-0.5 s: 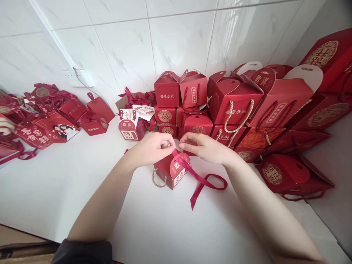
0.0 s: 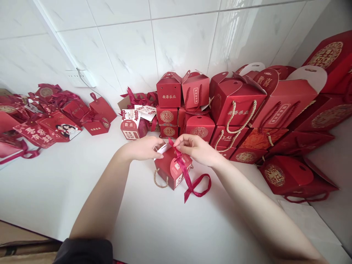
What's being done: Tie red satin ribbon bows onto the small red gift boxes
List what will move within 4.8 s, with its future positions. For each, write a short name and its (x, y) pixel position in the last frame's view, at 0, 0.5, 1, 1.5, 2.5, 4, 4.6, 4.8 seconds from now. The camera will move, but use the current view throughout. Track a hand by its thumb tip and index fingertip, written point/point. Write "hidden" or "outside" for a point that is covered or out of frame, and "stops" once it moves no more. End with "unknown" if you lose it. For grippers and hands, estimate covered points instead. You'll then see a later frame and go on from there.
small red gift box with rope handles: (172, 169) (173, 171) (174, 171) (175, 171) (168, 169) (172, 150) (173, 148) (176, 150)
red satin ribbon: (187, 176) (191, 178) (190, 176) (181, 163) (147, 148) (173, 105) (174, 109) (175, 112)
left hand: (163, 157)/(160, 156) (166, 157)/(167, 158) (170, 147)/(167, 154) (153, 123)/(152, 129) (54, 104)/(64, 89) (179, 86)/(174, 88) (179, 82)/(171, 82) (182, 86)/(173, 78)
right hand: (176, 147)/(176, 147) (173, 156)/(171, 158) (172, 153)/(173, 155) (188, 144)/(190, 150) (192, 152)/(188, 146) (185, 86)/(190, 74) (175, 96)/(178, 88) (176, 97)/(177, 99)

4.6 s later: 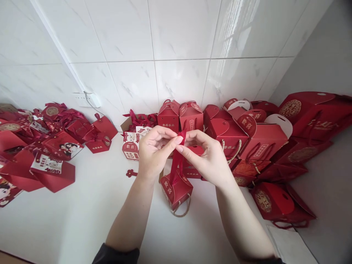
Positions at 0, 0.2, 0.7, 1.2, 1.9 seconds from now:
small red gift box with rope handles: (176, 190) (178, 191) (183, 196) (185, 196) (187, 198)
red satin ribbon: (177, 160) (178, 162) (183, 161) (185, 165) (187, 165)
left hand: (181, 138)/(175, 137) (184, 141)/(177, 135) (184, 206)/(192, 175) (189, 202)/(190, 189) (188, 200)/(188, 190)
right hand: (178, 149)/(181, 141) (179, 150)/(180, 149) (185, 150)/(186, 156) (189, 150)/(192, 159) (194, 150)/(197, 160)

